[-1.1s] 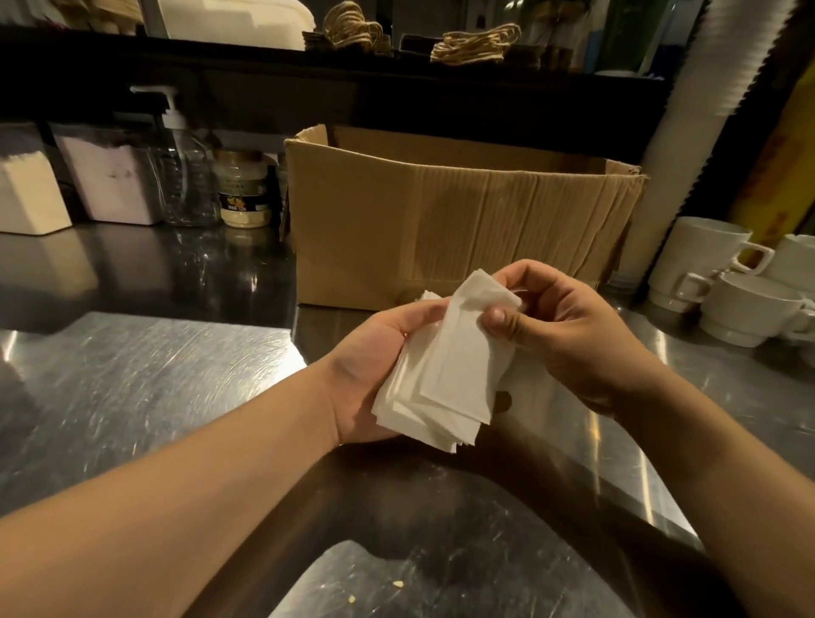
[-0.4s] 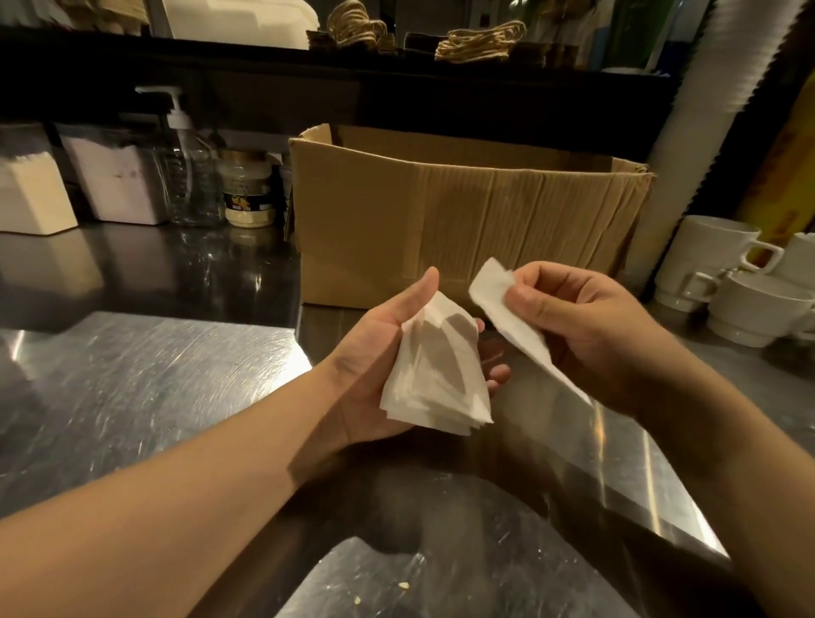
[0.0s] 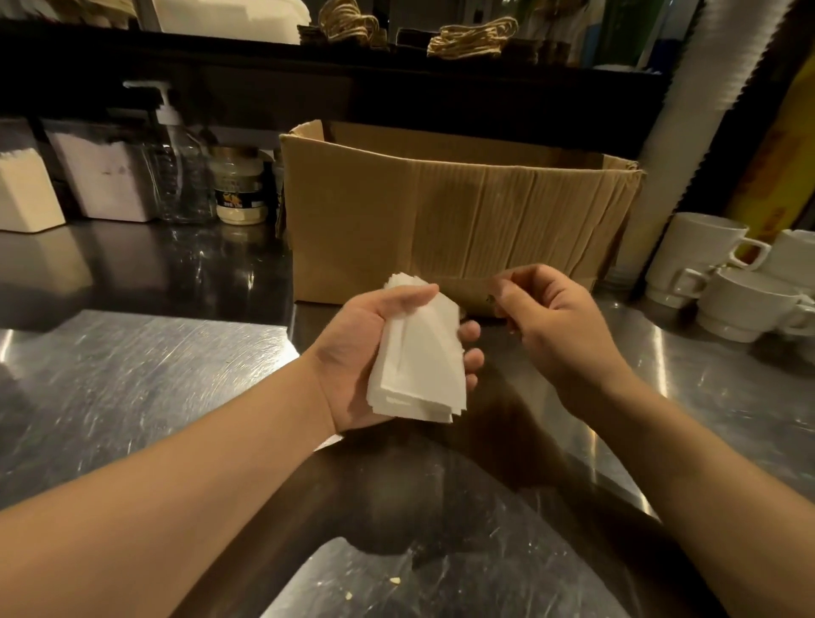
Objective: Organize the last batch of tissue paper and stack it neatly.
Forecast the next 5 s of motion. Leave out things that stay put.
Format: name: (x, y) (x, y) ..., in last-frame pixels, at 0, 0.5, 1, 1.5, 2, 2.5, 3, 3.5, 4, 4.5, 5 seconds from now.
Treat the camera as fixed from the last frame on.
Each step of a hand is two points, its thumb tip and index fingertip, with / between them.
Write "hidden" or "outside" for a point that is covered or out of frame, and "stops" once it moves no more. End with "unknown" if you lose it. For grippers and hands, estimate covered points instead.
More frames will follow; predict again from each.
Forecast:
stack of white folded tissues: (418, 350) (378, 326) (388, 331) (399, 360) (401, 387) (402, 396) (416, 401) (443, 338) (424, 353) (446, 356) (470, 320)
single white folded tissue: (467, 356) (429, 383) (465, 376) (483, 408) (452, 357) (452, 365) hidden hidden hidden hidden hidden
left hand: (444, 295)/(468, 314) (383, 264)/(411, 282) (407, 290)/(432, 292) (431, 321)/(450, 334) (445, 302)/(480, 337) (439, 300)/(479, 330) (455, 280)/(500, 350) (444, 362)/(431, 331) (444, 373)/(429, 348) (438, 382)/(436, 335) (450, 370)/(439, 332)
right hand: (494, 286)/(488, 284) (433, 366)/(440, 360) (465, 353)/(457, 339) (473, 394)/(447, 354) (447, 343)/(467, 265) (469, 333)/(456, 301) (447, 362)/(435, 315) (461, 340)/(467, 308) (438, 351)/(420, 286) (456, 369)/(450, 332) (461, 336)/(472, 292)

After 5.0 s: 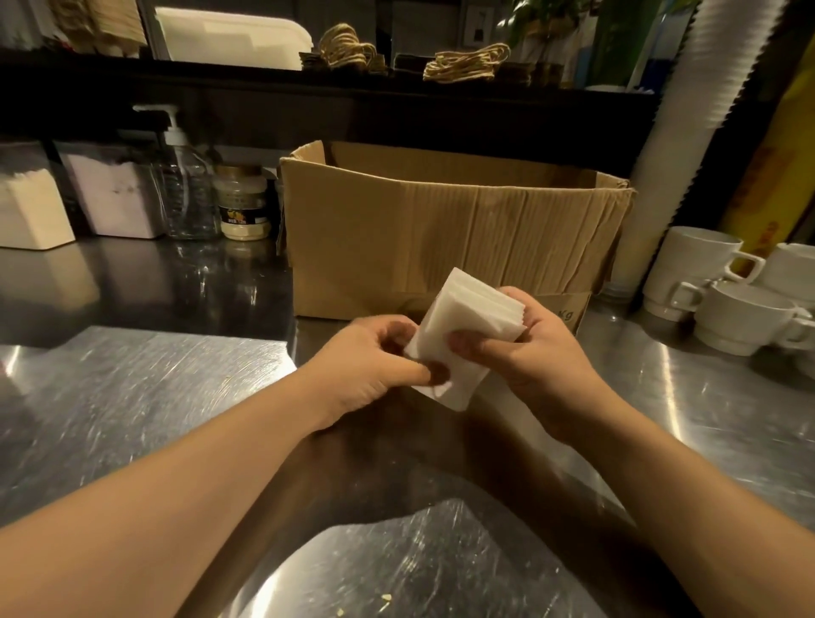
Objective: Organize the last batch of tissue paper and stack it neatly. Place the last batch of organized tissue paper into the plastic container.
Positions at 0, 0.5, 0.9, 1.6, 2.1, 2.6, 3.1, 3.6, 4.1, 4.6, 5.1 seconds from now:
stack of white folded tissues: (463, 336) (434, 355) (433, 360) (433, 360) (432, 358) (432, 361) (435, 365) (424, 331) (330, 167) outside outside
left hand: (444, 385)/(434, 348) (429, 380)/(422, 347) (435, 374)/(426, 345) (435, 370)/(424, 341) (433, 371)/(421, 342) (433, 373)/(426, 343) (434, 370)/(425, 351) (419, 346)/(413, 333) (326, 215)/(338, 184) outside outside
right hand: (453, 353)/(465, 309) (452, 377)/(456, 338) (442, 361)/(451, 331) (456, 328)/(448, 300) (435, 358)/(464, 314) (443, 381)/(451, 328) (450, 373)/(445, 348) (441, 331)/(441, 313) (319, 139)/(323, 121) outside outside

